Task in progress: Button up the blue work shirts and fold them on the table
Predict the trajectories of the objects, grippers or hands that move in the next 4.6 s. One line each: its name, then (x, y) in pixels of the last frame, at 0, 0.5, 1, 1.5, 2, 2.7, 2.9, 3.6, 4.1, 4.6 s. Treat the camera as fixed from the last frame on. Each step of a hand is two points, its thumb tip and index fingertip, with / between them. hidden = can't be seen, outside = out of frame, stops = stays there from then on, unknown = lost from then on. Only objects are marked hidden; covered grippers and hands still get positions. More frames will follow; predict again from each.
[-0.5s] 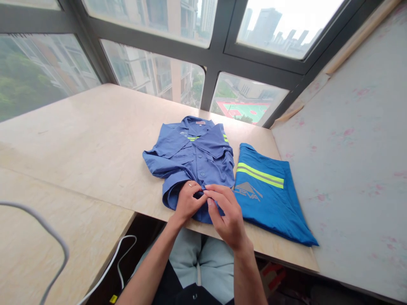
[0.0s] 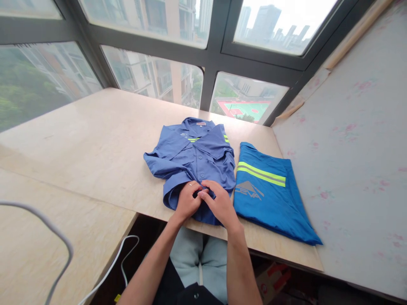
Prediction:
left hand: (205, 190)/(203, 195) (203, 187)/(202, 196) (203, 187)/(199, 198) (204, 188)/(201, 198) (204, 190)/(205, 196) (209, 193)/(207, 194) (208, 192)/(207, 193) (205, 189)/(203, 181) (203, 188)/(205, 190) (202, 187)/(205, 190)
right hand: (201, 192)/(198, 184) (206, 192)/(204, 189) (209, 190)/(205, 194) (209, 190)/(208, 195) (211, 189)/(207, 192) (213, 188)/(208, 191) (221, 185)/(216, 189) (215, 194)/(214, 194) (215, 192)/(209, 184) (208, 188)/(202, 184)

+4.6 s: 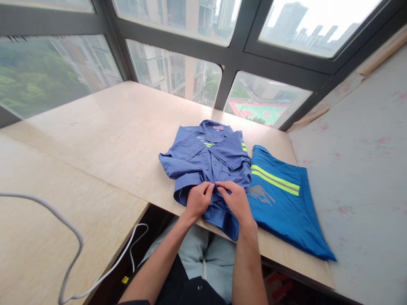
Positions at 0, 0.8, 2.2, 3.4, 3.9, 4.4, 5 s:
left hand: (213, 186)/(215, 189) (213, 186)/(214, 190) (210, 187)/(214, 191) (205, 190)/(214, 186) (211, 181)/(212, 167) (210, 182)/(216, 172) (209, 181)/(211, 176)
right hand: (220, 187)/(213, 183) (216, 188)/(214, 189) (219, 190)/(216, 192) (230, 185)/(227, 186) (229, 185)/(226, 186) (235, 181)/(232, 179) (216, 182)/(205, 170)

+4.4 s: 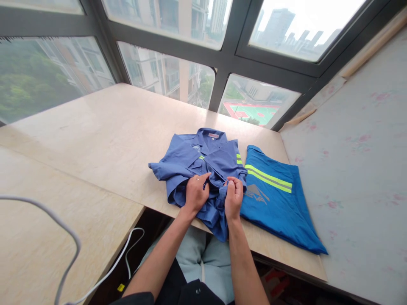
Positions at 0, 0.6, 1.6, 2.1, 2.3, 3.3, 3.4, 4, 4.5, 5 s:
left hand: (206, 183)/(211, 173) (205, 182)/(207, 176) (205, 179)/(205, 172) (206, 179)/(204, 172) (207, 180)/(205, 173) (208, 182)/(207, 174) (208, 182)/(207, 174) (206, 181)/(207, 176) (207, 182)/(206, 177) (207, 183)/(207, 181)
right hand: (230, 181)/(227, 179) (211, 183)/(200, 171) (213, 179)/(206, 177) (212, 176)/(208, 176) (212, 175)/(210, 179) (214, 180)/(212, 181) (214, 180)/(212, 181) (212, 180)/(209, 182) (212, 183)/(210, 184) (214, 185)/(210, 188)

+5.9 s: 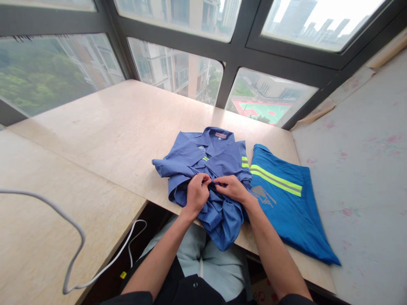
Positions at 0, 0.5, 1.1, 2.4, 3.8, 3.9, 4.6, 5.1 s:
left hand: (207, 181)/(210, 180) (211, 183)/(212, 180) (209, 182)/(212, 181) (211, 184)/(213, 180) (212, 184)/(212, 180) (213, 184)/(212, 180) (213, 176)/(212, 172) (209, 162)/(216, 151)
right hand: (216, 186)/(211, 185) (215, 183)/(213, 182) (216, 182)/(211, 178) (216, 182)/(211, 181) (216, 179)/(214, 182) (219, 178)/(217, 181) (227, 172)/(236, 179) (230, 172)/(232, 165)

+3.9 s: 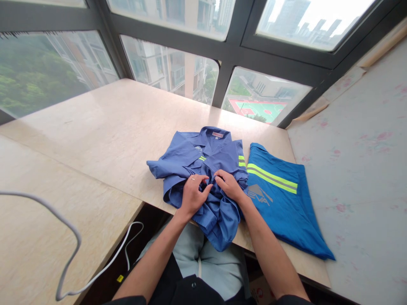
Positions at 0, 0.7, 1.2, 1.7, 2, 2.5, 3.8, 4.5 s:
left hand: (210, 184)/(209, 180) (210, 176)/(209, 171) (206, 162)/(212, 151) (211, 166)/(214, 161) (208, 164)/(213, 163) (209, 162)/(214, 161) (209, 162)/(211, 164) (211, 160)/(208, 164)
right hand: (216, 178)/(214, 180) (223, 172)/(233, 178) (227, 171)/(228, 165) (218, 173)/(209, 153) (214, 166)/(208, 159) (214, 163)/(210, 160) (213, 164)/(208, 163) (229, 157)/(225, 161)

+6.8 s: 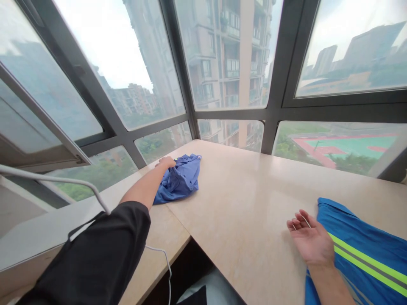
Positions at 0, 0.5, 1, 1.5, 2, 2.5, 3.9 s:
bright blue shirt with reflective stripes: (362, 267) (362, 267) (362, 267) (362, 267) (362, 267) (372, 287) (315, 236)
right hand: (306, 215)/(303, 212) (305, 215)/(302, 211) (303, 213)/(302, 211) (294, 213)/(294, 211) outside outside (345, 177)/(351, 171)

